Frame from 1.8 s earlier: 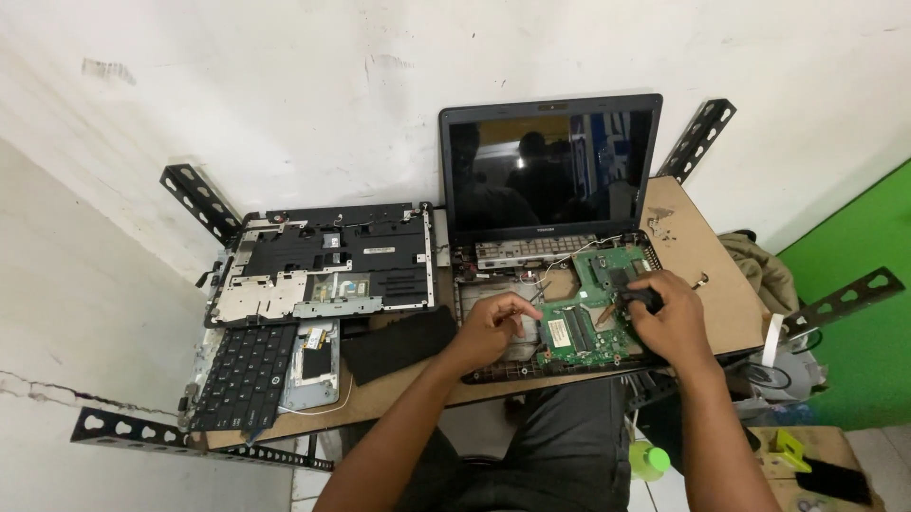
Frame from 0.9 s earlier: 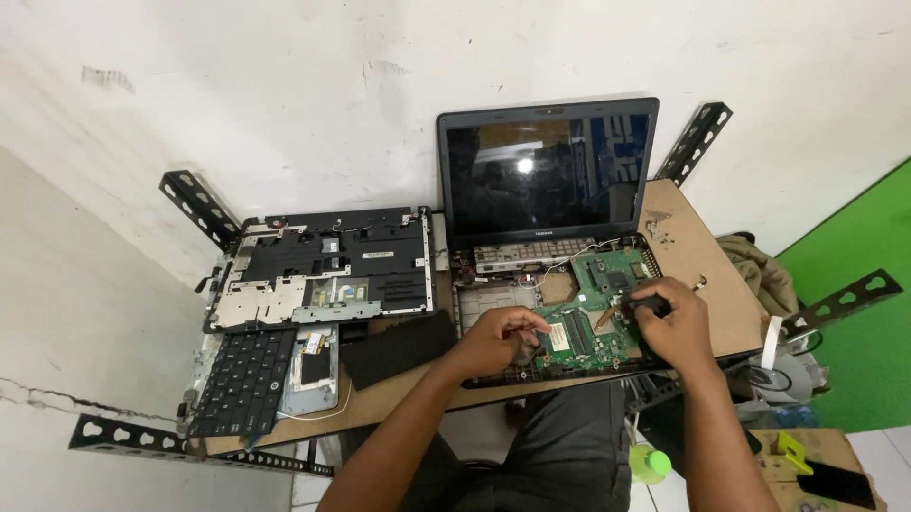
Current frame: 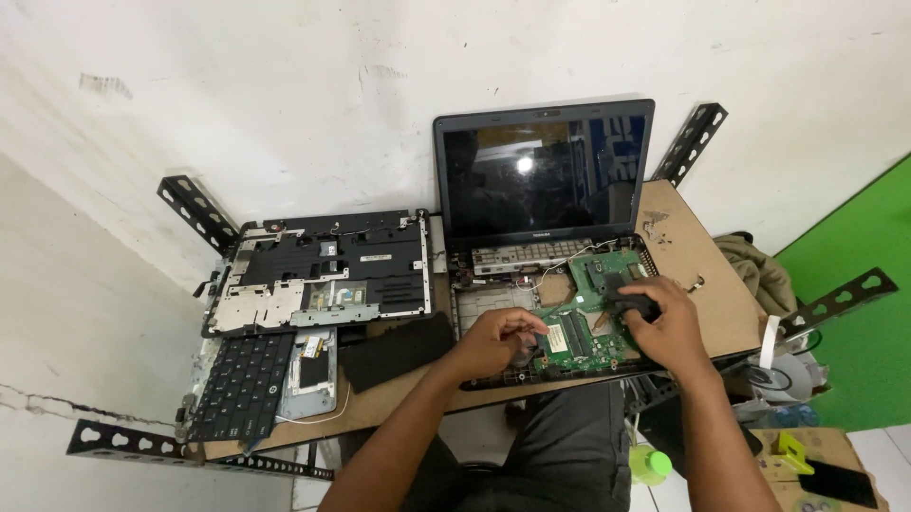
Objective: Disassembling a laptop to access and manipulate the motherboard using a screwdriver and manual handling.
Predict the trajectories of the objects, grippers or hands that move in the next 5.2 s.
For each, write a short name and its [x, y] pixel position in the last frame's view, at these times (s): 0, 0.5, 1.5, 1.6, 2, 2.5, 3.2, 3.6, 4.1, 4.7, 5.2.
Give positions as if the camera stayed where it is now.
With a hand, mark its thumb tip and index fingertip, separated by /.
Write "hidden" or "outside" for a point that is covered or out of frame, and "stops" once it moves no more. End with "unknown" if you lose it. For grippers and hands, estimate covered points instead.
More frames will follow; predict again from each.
dark gray cleaning cloth: [632, 304] [642, 299] stops

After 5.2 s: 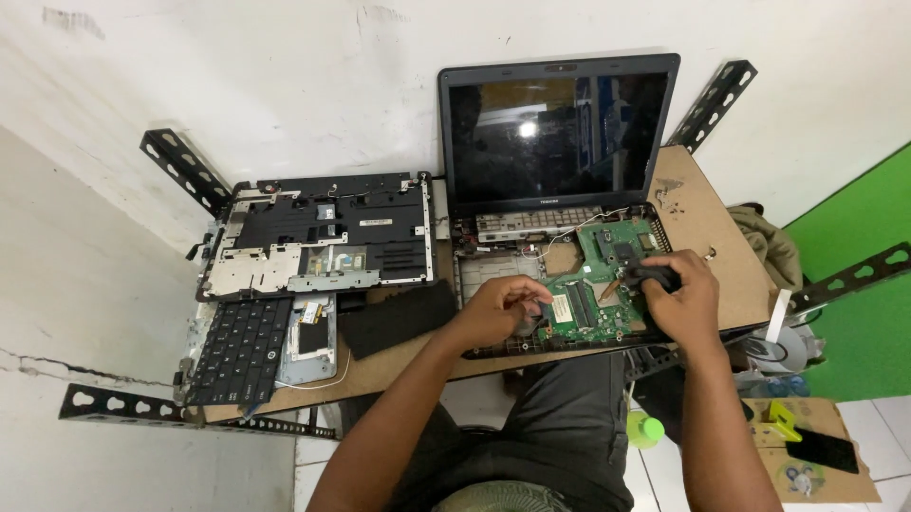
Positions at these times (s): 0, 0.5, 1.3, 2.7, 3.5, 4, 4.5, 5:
dark gray cleaning cloth: [656, 276] [625, 277] [598, 298] [602, 286] [609, 278] [604, 262] stops
left hand: [523, 304]/[550, 295] [524, 301]/[548, 293] [524, 301]/[550, 294] [523, 298]/[547, 292] [523, 302]/[548, 294] [523, 301]/[547, 294] [519, 293]/[538, 276] [537, 289]/[546, 286]
right hand: [651, 281]/[643, 266] [627, 279]/[612, 260] [603, 302]/[581, 290] [612, 289]/[605, 271] [629, 282]/[625, 270] [612, 264]/[614, 255] [599, 253]/[600, 242] [607, 252]/[609, 249]

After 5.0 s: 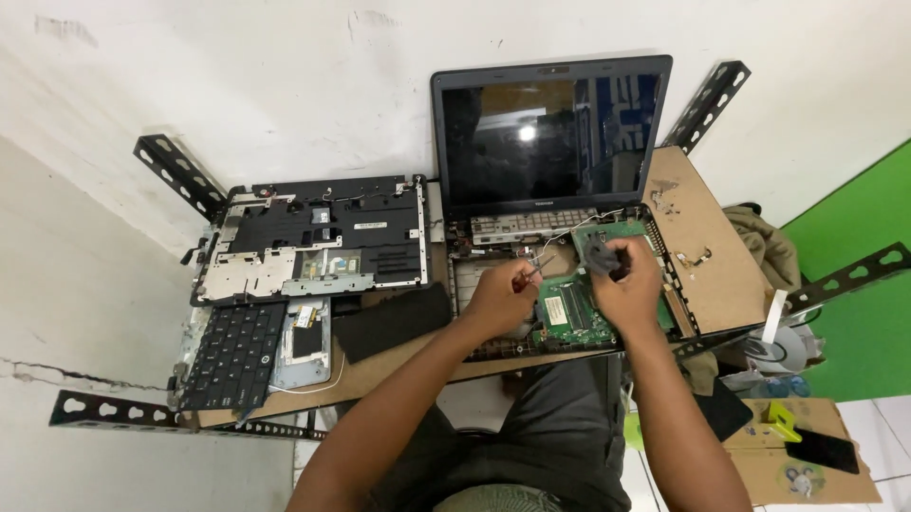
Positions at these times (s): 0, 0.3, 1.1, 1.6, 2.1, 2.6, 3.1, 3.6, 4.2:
dark gray cleaning cloth: [601, 257] [602, 257] [587, 277] [585, 282] [582, 281] [583, 277] stops
left hand: [533, 291]/[541, 288] [532, 267]/[538, 263] [520, 278]/[546, 278] [536, 283]/[546, 278] stops
right hand: [602, 254]/[604, 250] [594, 264]/[600, 254] [570, 284]/[579, 280] [568, 289]/[580, 289] [564, 285]/[571, 291] [567, 283]/[579, 289] stops

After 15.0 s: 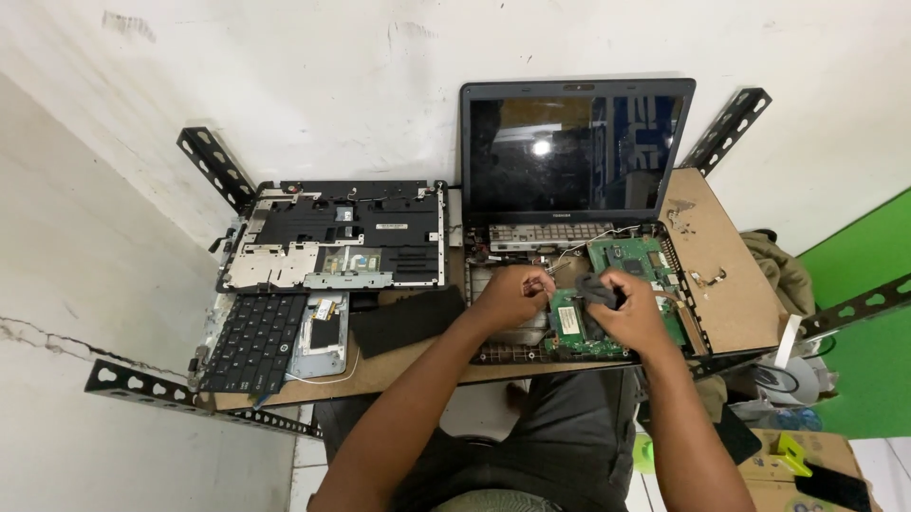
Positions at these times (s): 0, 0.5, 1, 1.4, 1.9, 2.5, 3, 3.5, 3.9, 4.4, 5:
right hand: [594, 298]/[598, 302] [592, 304]/[598, 307] [588, 301]/[594, 300] [591, 309]/[600, 308] [590, 309]/[598, 308] [591, 307]/[598, 309] [589, 304]/[591, 302] [590, 291]/[589, 286] [587, 306]/[587, 300] [584, 309]/[587, 303] [587, 294]/[582, 284]

